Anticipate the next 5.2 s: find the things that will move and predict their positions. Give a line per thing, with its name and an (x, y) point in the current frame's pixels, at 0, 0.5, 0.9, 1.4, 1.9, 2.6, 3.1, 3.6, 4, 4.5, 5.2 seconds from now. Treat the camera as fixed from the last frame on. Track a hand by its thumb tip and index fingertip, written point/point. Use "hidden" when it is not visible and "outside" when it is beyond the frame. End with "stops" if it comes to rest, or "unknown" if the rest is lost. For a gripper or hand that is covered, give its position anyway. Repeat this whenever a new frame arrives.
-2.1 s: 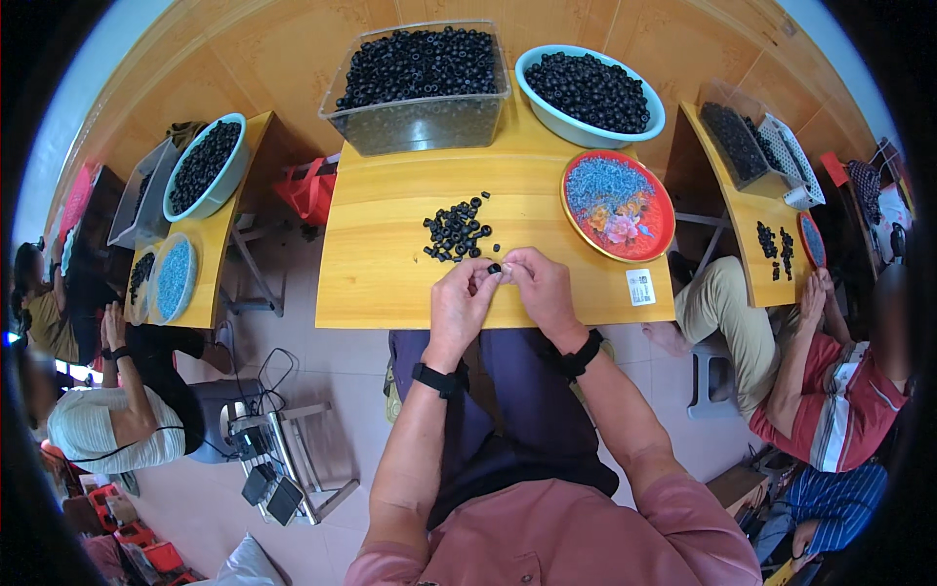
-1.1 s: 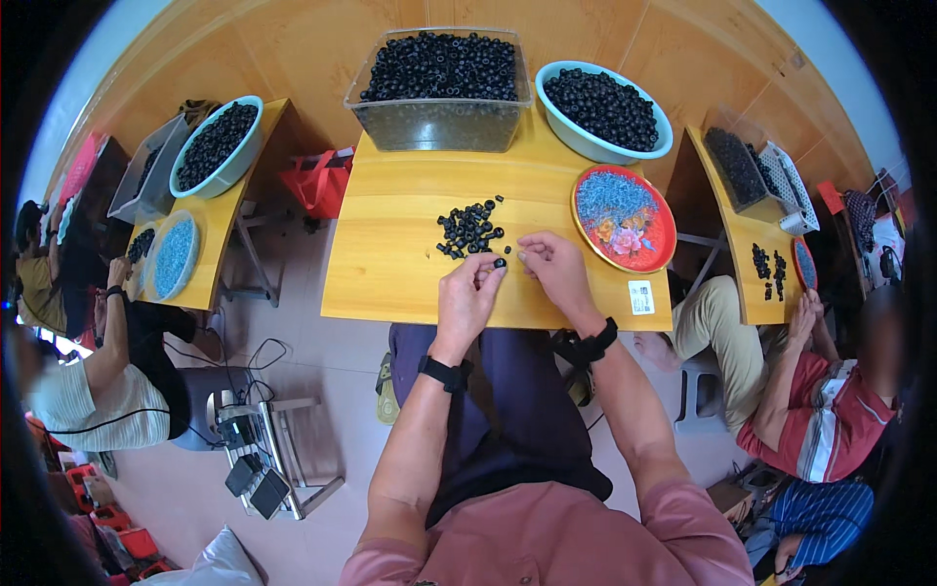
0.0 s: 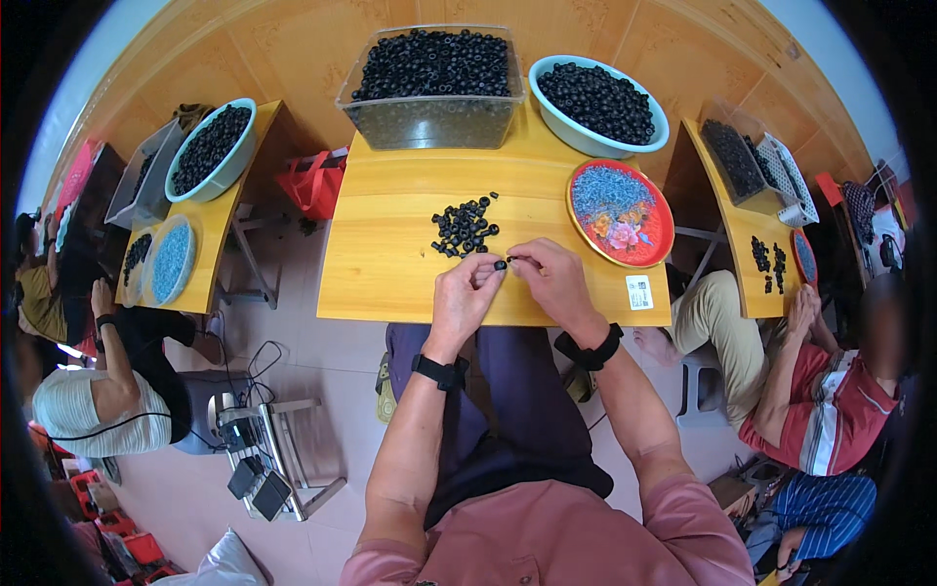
right hand: (518, 264)/(515, 252) (518, 264)/(513, 257) (523, 259)/(520, 251) (516, 263)/(510, 258) (514, 259)/(508, 255) (504, 260)/(507, 254) (497, 269)/(506, 267) (496, 273)/(504, 273) (497, 272)/(504, 267) (602, 128)/(598, 111) (509, 240)/(507, 230)

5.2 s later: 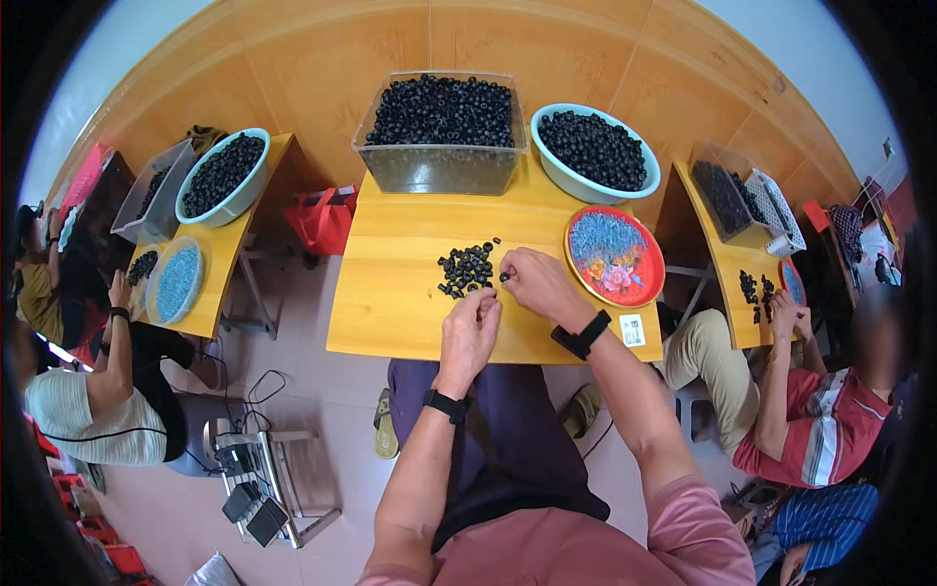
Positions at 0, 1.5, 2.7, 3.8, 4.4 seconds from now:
black plastic cap: (505, 277) hidden (496, 306) (495, 301) (508, 314)
right hand: (513, 282)/(511, 272) (514, 319)/(509, 309) (608, 259)/(606, 260) (506, 313)/(508, 305) (519, 300)/(519, 300)

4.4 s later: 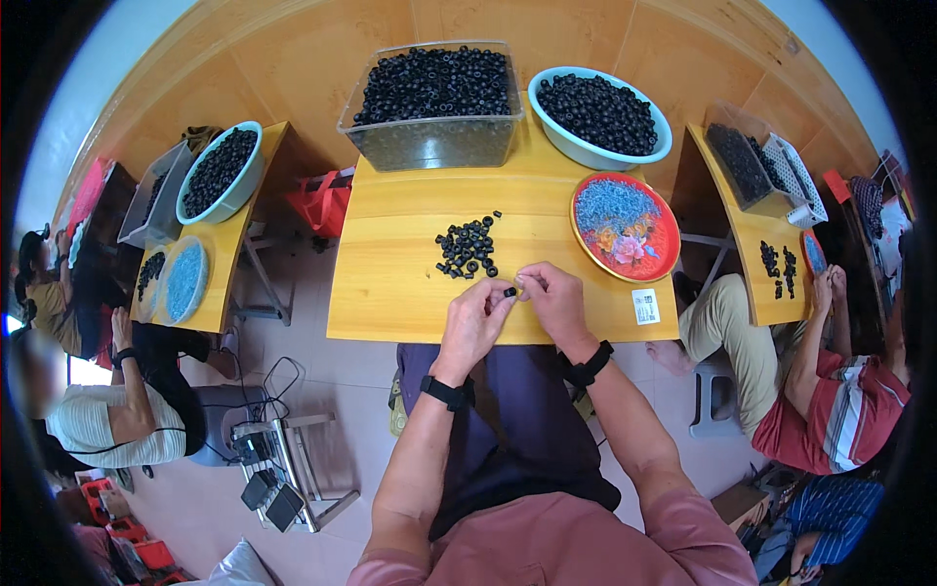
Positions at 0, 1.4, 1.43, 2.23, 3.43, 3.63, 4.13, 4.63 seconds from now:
small black plastic insert: (498, 214) (498, 214) (498, 214) (514, 283) hidden hidden hidden hidden
right hand: (522, 277)/(522, 277) (517, 210)/(509, 201) (515, 210)/(506, 201) (524, 282)/(517, 273) stops

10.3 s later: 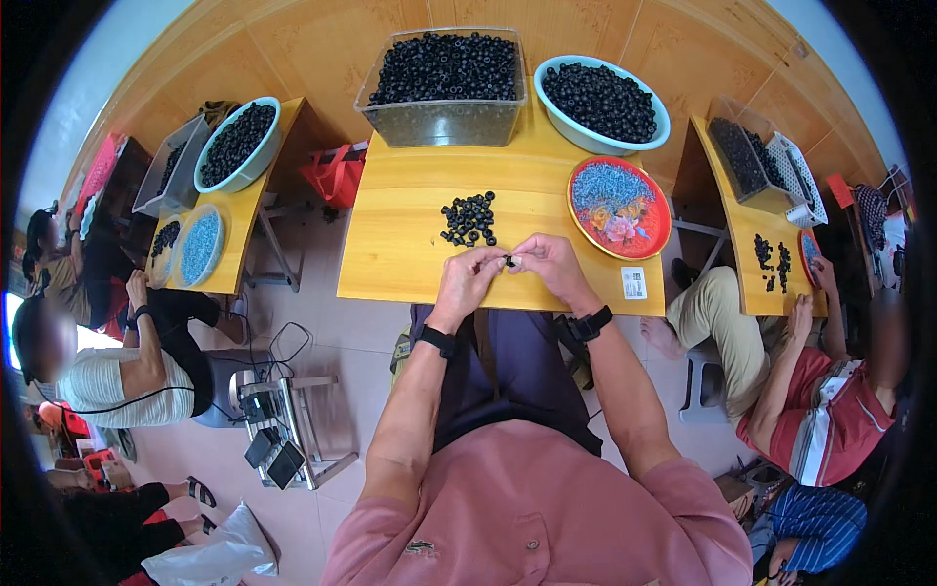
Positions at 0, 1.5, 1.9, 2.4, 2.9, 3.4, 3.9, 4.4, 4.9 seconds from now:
black plastic cap: hidden hidden hidden hidden hidden hidden (497, 242) (502, 261) (502, 261)
left hand: (501, 260)/(503, 255) (512, 264)/(502, 245) (509, 266)/(501, 248) (511, 264)/(503, 251) (513, 271)/(504, 251) (507, 267)/(492, 280) (488, 250)/(486, 240) (505, 267)/(503, 256) (503, 266)/(498, 255)
right hand: (516, 258)/(513, 256) (511, 256)/(512, 254) (510, 258)/(512, 255) (512, 254)/(516, 255) (525, 248)/(525, 245) (536, 202)/(531, 192) (502, 250)/(511, 241) (513, 259)/(515, 265) (613, 213)/(613, 216)

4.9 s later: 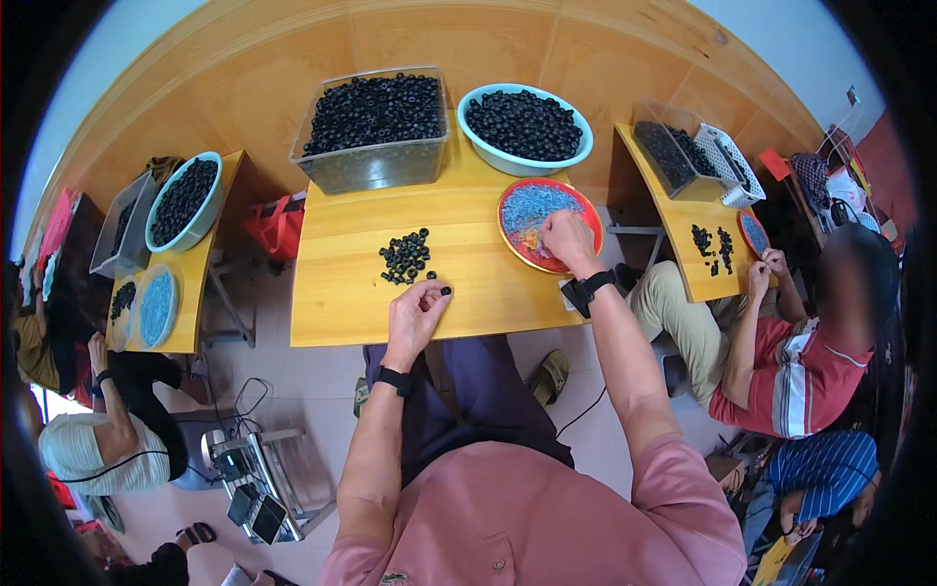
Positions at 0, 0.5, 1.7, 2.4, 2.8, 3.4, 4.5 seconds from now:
black plastic cap: (445, 292) (447, 288) (434, 280) (440, 287) (442, 286) (421, 277) (432, 280)
left hand: (446, 297)/(440, 287) (449, 293)/(442, 285) (439, 287)/(433, 279) (441, 293)/(436, 281) (443, 292)/(437, 282) (428, 282)/(422, 274) (430, 288)/(426, 279)
right hand: (548, 230)/(548, 233) (551, 225)/(552, 230) (453, 280)/(452, 275) (452, 282)/(450, 279) (451, 284)/(447, 281) (452, 278)/(453, 277) (447, 276)/(446, 271)

